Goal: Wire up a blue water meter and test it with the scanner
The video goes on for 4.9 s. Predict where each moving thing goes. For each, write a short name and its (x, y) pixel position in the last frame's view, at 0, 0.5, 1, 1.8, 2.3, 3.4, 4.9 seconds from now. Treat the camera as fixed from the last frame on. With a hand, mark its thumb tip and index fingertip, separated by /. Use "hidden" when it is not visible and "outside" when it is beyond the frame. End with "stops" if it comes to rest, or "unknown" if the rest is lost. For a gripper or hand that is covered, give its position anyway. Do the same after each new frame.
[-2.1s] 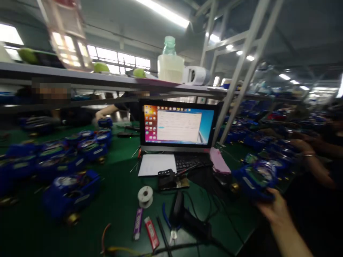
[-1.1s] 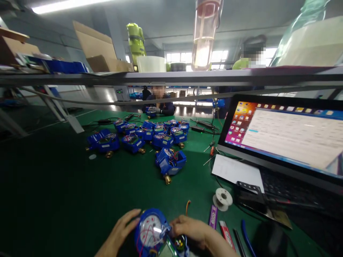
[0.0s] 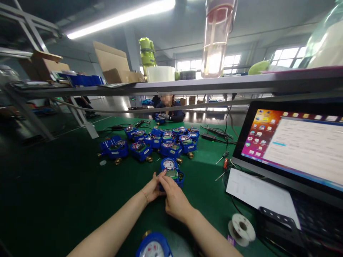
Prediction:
blue water meter with open top: (154, 249) (154, 249) (154, 249) outside outside outside outside
blue water meter with open top: (171, 173) (160, 168) (136, 156) stops
test cable with colored leads: (198, 240) (198, 240) outside outside outside outside outside
left hand: (166, 170)/(166, 172) (155, 166)/(154, 166) (148, 167)/(144, 164) outside outside outside outside

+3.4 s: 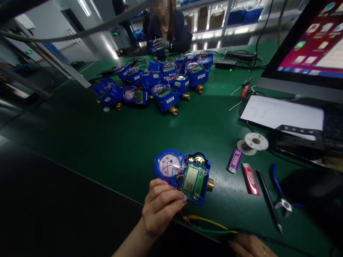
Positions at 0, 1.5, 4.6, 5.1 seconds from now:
left hand: (177, 203)/(185, 203) (177, 193)/(186, 195) unknown

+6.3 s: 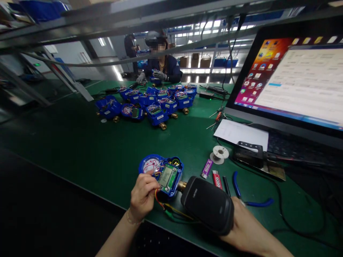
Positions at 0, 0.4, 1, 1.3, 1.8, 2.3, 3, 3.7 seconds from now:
black handheld barcode scanner: (208, 206) (205, 204) (205, 204) (204, 205) (205, 209) (207, 212) (216, 194) (217, 205)
right hand: (215, 223)/(216, 221) (217, 224)/(215, 219) (217, 225)/(216, 220) (219, 227)/(223, 224) (219, 226)/(226, 227) (225, 229)/(230, 226) (227, 215)/(216, 207) (227, 219)/(215, 214)

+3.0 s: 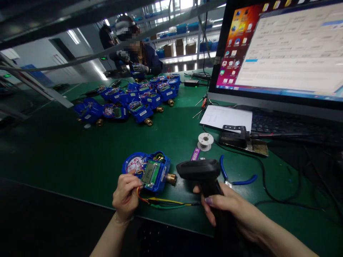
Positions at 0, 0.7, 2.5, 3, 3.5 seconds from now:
test cable with colored leads: (161, 203) (159, 201) (139, 196) (135, 197) (135, 197)
black handheld barcode scanner: (205, 180) (205, 190) hidden hidden (171, 232)
left hand: (140, 184)/(142, 185) (140, 185)/(141, 186) (135, 173)/(135, 173) (132, 174)/(132, 174) (132, 174)/(132, 174)
right hand: (206, 200)/(198, 194) (206, 204)/(197, 201) unknown

